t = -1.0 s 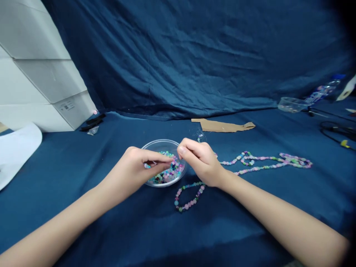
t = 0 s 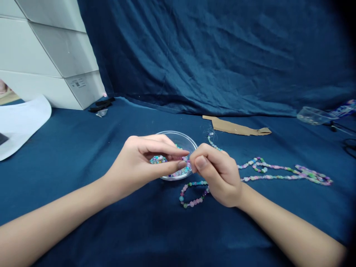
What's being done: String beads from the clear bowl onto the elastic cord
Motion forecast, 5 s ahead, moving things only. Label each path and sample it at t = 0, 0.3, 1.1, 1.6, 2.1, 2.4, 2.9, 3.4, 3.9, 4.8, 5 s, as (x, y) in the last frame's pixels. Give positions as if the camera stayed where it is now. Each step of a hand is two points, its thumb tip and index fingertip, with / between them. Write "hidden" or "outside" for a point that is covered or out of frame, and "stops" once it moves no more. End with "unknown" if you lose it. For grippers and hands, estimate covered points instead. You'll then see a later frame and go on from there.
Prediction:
beaded elastic cord: (241, 167) (238, 168) (238, 169) (239, 168) (249, 167) (273, 163) (264, 162) (257, 163) (244, 166) stops
light pink bead: (187, 159) (185, 158) (184, 158) (183, 157) (188, 151) hidden hidden hidden hidden hidden hidden
left hand: (186, 167)/(192, 156) (185, 166)/(192, 155) (186, 168)/(190, 156) (186, 165)/(194, 158) (191, 152)/(189, 134) (215, 128)/(218, 108) (183, 151)/(183, 153) (179, 154)/(178, 158) (185, 165)/(190, 155) (182, 162)/(193, 154) (184, 163)/(195, 154)
right hand: (193, 160)/(194, 174) (193, 155)/(193, 170) (192, 154)/(194, 169) (185, 157)/(191, 171) (187, 157)/(184, 154) (213, 132)/(210, 148) (210, 128)/(216, 147) (206, 130)/(213, 150) (202, 152)/(204, 174) (197, 152)/(200, 176) (196, 155)/(198, 177)

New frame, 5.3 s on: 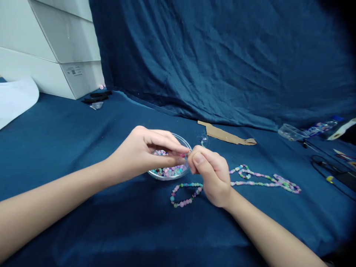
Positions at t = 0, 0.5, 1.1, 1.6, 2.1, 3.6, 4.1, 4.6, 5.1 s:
beaded elastic cord: (235, 170) (235, 170) (242, 167) (248, 167) (236, 170) (233, 169) (245, 167) (251, 166) (248, 166)
bright pink bead: (183, 155) (184, 153) (193, 158) (199, 163) hidden hidden hidden (200, 162) (201, 163)
small magenta bead: hidden hidden hidden hidden (180, 153) (181, 155) (193, 150) hidden hidden
left hand: (184, 164)/(194, 155) (185, 158)/(194, 144) (174, 156)/(176, 154) (170, 152)/(170, 157) (181, 155)/(178, 154) (180, 155)/(177, 158) (193, 147)/(188, 151) (197, 138)/(192, 142) unknown
right hand: (194, 154)/(194, 174) (187, 152)/(186, 164) (206, 135)/(202, 151) (209, 131)/(206, 147) (190, 151)/(191, 165) (182, 158)/(188, 174) (193, 150)/(189, 159) (213, 133)/(210, 150) (209, 131)/(209, 147)

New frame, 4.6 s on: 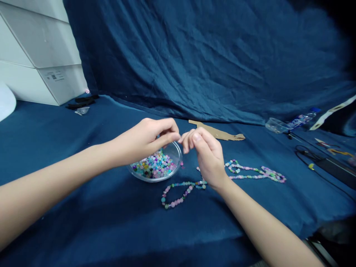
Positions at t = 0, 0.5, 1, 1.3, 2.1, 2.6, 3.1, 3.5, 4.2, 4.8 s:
beaded elastic cord: (227, 165) (227, 164) (219, 167) (216, 167) (215, 167) (216, 167) (218, 166) (224, 166) (227, 165) (216, 167)
right hand: (193, 135)/(191, 151) (190, 132)/(192, 148) (177, 154)/(178, 166) (172, 161)/(175, 170) (170, 160)/(178, 171) (168, 162)/(178, 172) (169, 156)/(176, 166) (177, 148)/(183, 162) (186, 134)/(192, 149) (177, 154)/(179, 166)

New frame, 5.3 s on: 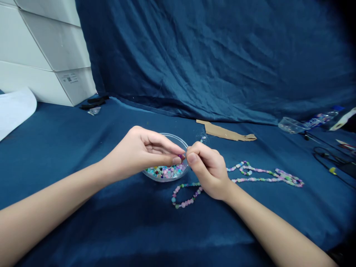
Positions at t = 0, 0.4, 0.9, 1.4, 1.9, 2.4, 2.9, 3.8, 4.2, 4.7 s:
beaded elastic cord: (234, 168) (235, 167) (238, 168) (240, 167) (239, 168) (237, 168) (236, 168) (237, 168) (240, 168) (244, 166)
purple bead: (182, 156) (181, 155) (189, 160) (196, 164) (197, 165) hidden hidden hidden hidden hidden
small pale bead: hidden hidden hidden hidden (183, 152) (185, 157) (186, 159) (184, 155) hidden hidden
left hand: (183, 164)/(185, 154) (182, 160)/(183, 153) (183, 154)/(183, 146) (166, 153)/(166, 158) (185, 159)/(185, 149) (186, 166)/(191, 155) (186, 165)/(191, 158) (186, 160)/(189, 153) (188, 152)/(184, 139) (184, 161)/(182, 163)
right hand: (186, 158)/(189, 168) (181, 156)/(185, 167) (190, 151)/(191, 166) (202, 137)/(203, 155) (199, 146)/(199, 163) (193, 154)/(196, 170) (194, 155)/(195, 173) (184, 153)/(189, 170) (190, 156)/(193, 168) (204, 139)/(206, 156)

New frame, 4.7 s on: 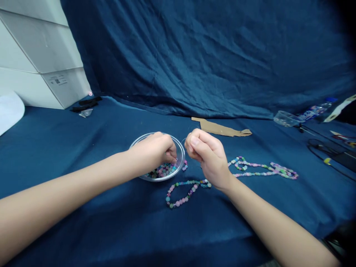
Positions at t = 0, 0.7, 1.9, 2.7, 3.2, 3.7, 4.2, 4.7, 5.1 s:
teal bead: hidden hidden (175, 143) (170, 147) (171, 149) (173, 151) (181, 161) (188, 172) (190, 173)
left hand: (176, 161)/(174, 162) (167, 163)/(169, 164) (175, 148)/(176, 141) (174, 154)/(171, 144) (174, 155)/(171, 146) (175, 157)/(178, 148) (176, 153)/(176, 137) (157, 167)/(158, 171) (175, 164)/(177, 157)
right hand: (191, 137)/(194, 154) (187, 139)/(192, 157) (187, 142)/(189, 159) (184, 150)/(183, 161) (181, 151)/(179, 160) (173, 154)/(178, 164) (177, 153)/(180, 168) (195, 131)/(198, 149) (186, 145)/(187, 161)

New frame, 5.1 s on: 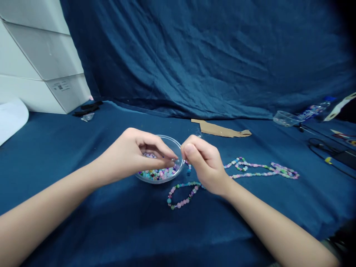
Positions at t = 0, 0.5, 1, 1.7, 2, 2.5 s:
clear bead: (174, 160) (171, 156) (170, 154) (172, 154) (174, 153) hidden
left hand: (174, 165)/(176, 159) (173, 162)/(173, 152) (173, 158)/(174, 146) (174, 159)/(177, 152) (174, 156)/(176, 147) (172, 160)/(170, 145)
right hand: (184, 147)/(185, 162) (180, 153)/(182, 166) (178, 153)/(181, 165) (173, 156)/(181, 170) (174, 155)/(176, 164) (175, 158)/(175, 165)

